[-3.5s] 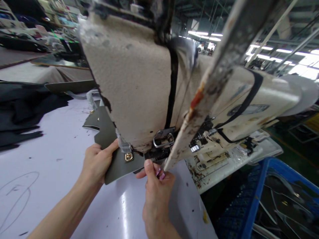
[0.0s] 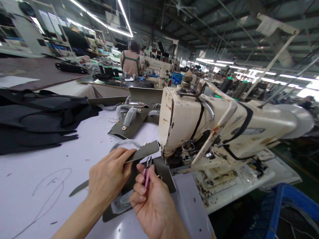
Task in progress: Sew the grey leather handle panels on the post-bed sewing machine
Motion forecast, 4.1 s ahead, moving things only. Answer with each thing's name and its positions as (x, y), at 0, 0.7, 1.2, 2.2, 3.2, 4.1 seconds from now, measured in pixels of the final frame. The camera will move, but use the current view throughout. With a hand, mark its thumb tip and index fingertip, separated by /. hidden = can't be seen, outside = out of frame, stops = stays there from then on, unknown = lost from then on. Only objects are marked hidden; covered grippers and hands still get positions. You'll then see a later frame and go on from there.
grey leather panel with wrapped handle: (122, 163) (125, 106) (114, 139) stops
grey leather panel with wrapped handle: (140, 189) (140, 189) (143, 193) (147, 195) (147, 196) (145, 189)
pink thread snips: (148, 172) (149, 197) (187, 186) (188, 183) (193, 188) (188, 189)
left hand: (131, 158)/(135, 150) (140, 118)/(140, 104) unknown
right hand: (152, 165)/(142, 166) (151, 187)/(138, 192) (178, 179)/(171, 185) (173, 186)/(171, 179) (175, 193)/(174, 182) (173, 187)/(170, 199)

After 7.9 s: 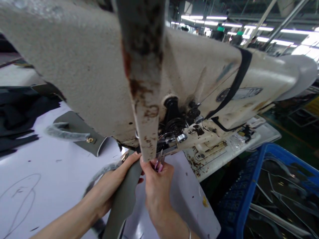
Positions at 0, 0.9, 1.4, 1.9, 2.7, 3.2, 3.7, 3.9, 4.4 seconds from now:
grey leather panel with wrapped handle: (122, 199) (157, 197) (156, 200) (151, 201) (152, 199) (147, 193) (150, 187) (148, 183) (147, 185)
pink thread snips: (159, 163) (169, 156) (171, 164) (173, 168) (174, 169) (176, 166) (171, 159) (172, 158) hidden
left hand: (142, 157)/(143, 171) (144, 153)/(147, 152) unknown
right hand: (144, 158)/(142, 171) (147, 165)/(149, 166) (148, 178)/(149, 172) (148, 176)/(152, 169) (159, 174)/(163, 182) (157, 172)/(156, 180) (154, 162)/(164, 171) (153, 157)/(161, 168) (154, 153)/(156, 165)

